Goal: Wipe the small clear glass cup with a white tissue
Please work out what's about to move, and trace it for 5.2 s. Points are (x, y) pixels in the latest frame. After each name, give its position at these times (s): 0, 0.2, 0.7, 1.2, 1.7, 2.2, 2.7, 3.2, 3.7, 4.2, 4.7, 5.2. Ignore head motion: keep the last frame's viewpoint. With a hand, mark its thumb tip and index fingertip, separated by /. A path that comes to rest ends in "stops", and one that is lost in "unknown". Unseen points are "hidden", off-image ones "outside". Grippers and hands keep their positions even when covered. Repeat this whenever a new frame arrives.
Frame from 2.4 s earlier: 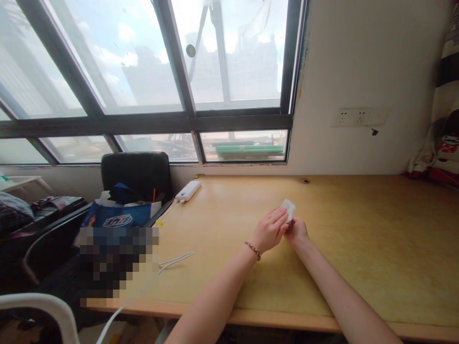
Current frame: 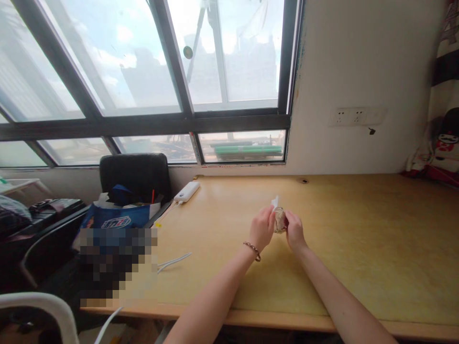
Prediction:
small clear glass cup: (280, 221) (277, 216) (269, 212) (268, 210) (302, 200) (332, 198) (335, 199) stops
white tissue: (275, 204) (268, 213) (265, 222) (264, 219) (276, 217) (277, 216) (272, 211) (275, 221) (286, 219) (282, 217) (279, 223) (271, 222)
left hand: (275, 214)/(280, 210) (264, 205)/(273, 216) (261, 209)/(270, 211) (258, 208)/(267, 211) (275, 216)/(280, 214) (272, 215)/(277, 214) (266, 210)/(273, 208) (272, 216)/(275, 218) (274, 222)/(275, 224) (269, 217)/(267, 216) (273, 220)/(275, 220) (263, 211)/(270, 216)
right hand: (285, 212)/(286, 222) (285, 212)/(282, 221) (270, 221)/(268, 217) (269, 224)/(264, 222) (297, 207)/(296, 206) (328, 204)/(326, 202) (335, 205)/(332, 201) (287, 212)/(287, 210) (297, 213)/(298, 209) (290, 216)/(287, 214) (287, 224)/(286, 217) (281, 227)/(278, 217)

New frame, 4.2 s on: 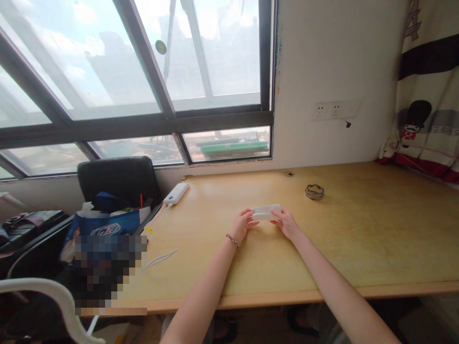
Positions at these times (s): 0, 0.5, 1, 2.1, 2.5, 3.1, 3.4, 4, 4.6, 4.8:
white tissue: (266, 212) (264, 217) (256, 217) (267, 216) (264, 219) (259, 213) (262, 214) (266, 219) (270, 216) (270, 216)
right hand: (273, 211)/(271, 208) (271, 218)/(271, 211) (265, 221)/(262, 213) (270, 211)/(266, 214) (270, 212)/(268, 210) (272, 211)/(273, 201) (265, 227)/(259, 215) (277, 217)/(274, 208) (281, 215)/(277, 214) (281, 215)/(277, 215)

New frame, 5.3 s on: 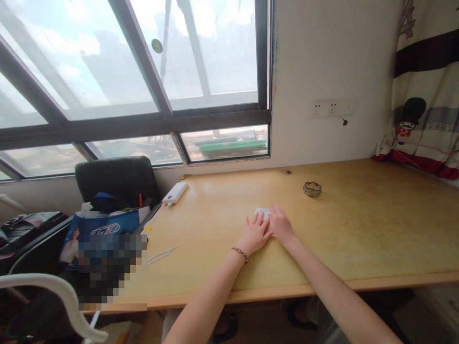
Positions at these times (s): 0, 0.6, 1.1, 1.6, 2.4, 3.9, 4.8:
white tissue: (263, 214) (270, 225) (261, 223) (267, 216) (267, 218) (265, 211) (257, 214)
left hand: (271, 233)/(272, 220) (262, 229)/(259, 220) (255, 220)/(255, 220) (258, 215)/(254, 204) (258, 216)/(260, 213) (261, 217)/(262, 217) (274, 233)/(268, 210)
right hand: (271, 217)/(268, 210) (279, 227)/(276, 222) (268, 220)/(268, 215) (276, 210)/(272, 207) (274, 213)/(274, 206) (267, 220)/(262, 207) (269, 221)/(268, 205)

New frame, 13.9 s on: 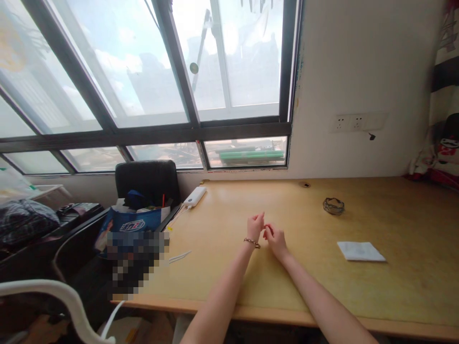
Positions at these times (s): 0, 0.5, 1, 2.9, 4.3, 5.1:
small clear glass cup: (334, 205) (334, 205) (334, 205) (334, 205) (296, 197) (228, 205)
white tissue: (361, 251) (361, 251) (361, 251) (271, 227) hidden (266, 226)
left hand: (265, 214)/(264, 227) (274, 222)/(271, 232) (271, 219)/(270, 234) (321, 219)/(322, 221) (297, 206)/(297, 204) (230, 212)/(231, 209)

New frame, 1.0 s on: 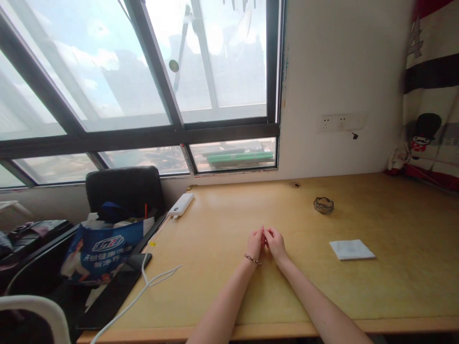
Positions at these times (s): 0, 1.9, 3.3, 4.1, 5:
small clear glass cup: (323, 204) (323, 204) (288, 200) (219, 212) (220, 210)
white tissue: (351, 249) (264, 233) hidden (259, 233) (259, 233)
left hand: (264, 225)/(264, 240) (315, 221)/(315, 223) (289, 209)/(289, 206) (220, 219)/(221, 216) (221, 220)/(223, 210)

